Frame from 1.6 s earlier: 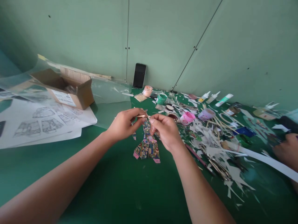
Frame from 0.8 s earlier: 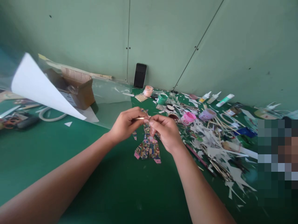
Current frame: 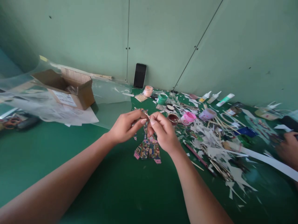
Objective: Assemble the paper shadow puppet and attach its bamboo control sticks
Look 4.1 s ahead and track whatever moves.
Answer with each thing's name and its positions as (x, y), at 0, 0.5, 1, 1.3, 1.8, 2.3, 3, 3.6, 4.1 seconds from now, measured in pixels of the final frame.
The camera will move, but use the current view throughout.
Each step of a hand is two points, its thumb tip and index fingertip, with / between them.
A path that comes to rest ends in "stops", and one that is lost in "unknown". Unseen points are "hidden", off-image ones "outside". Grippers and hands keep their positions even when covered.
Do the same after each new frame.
thin bamboo stick: (141, 120) (134, 118) (131, 120) (132, 118) (132, 117) (131, 118) (130, 118) (131, 118) (128, 120)

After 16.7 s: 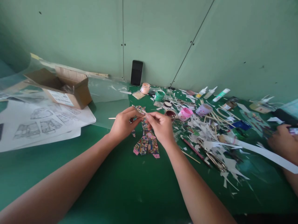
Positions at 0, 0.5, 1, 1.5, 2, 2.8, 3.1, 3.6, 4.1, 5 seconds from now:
right hand: (147, 114)/(145, 118) (148, 114)/(146, 117) (149, 116)/(148, 121) (147, 117)/(146, 122) (146, 117)/(145, 121) (152, 112)/(151, 115) (149, 115)/(147, 118) (147, 117)/(146, 121) (146, 116)/(146, 123) (149, 116)/(146, 117)

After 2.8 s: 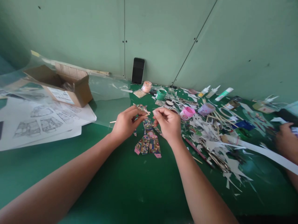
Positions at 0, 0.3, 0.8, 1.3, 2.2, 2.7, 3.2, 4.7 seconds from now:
right hand: (154, 111)/(152, 114) (151, 114)/(148, 117) (149, 115)/(147, 120) (147, 115)/(147, 122) (151, 114)/(148, 116) (152, 115)/(151, 120) (151, 116)/(150, 121) (149, 115)/(147, 116)

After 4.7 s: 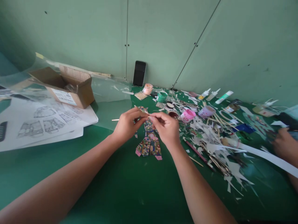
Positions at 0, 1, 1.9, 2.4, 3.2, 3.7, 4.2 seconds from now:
left hand: (148, 119)/(149, 118) (147, 119)/(148, 119) (149, 120)/(149, 120) (147, 119)/(147, 120) (148, 118)/(148, 117) (149, 120)/(149, 119) (148, 120)/(132, 129)
right hand: (151, 117)/(149, 118) (150, 118)/(148, 121) (153, 118)/(152, 122) (151, 118)/(151, 123) (154, 115)/(152, 117) (152, 114)/(151, 120) (193, 123)/(191, 124)

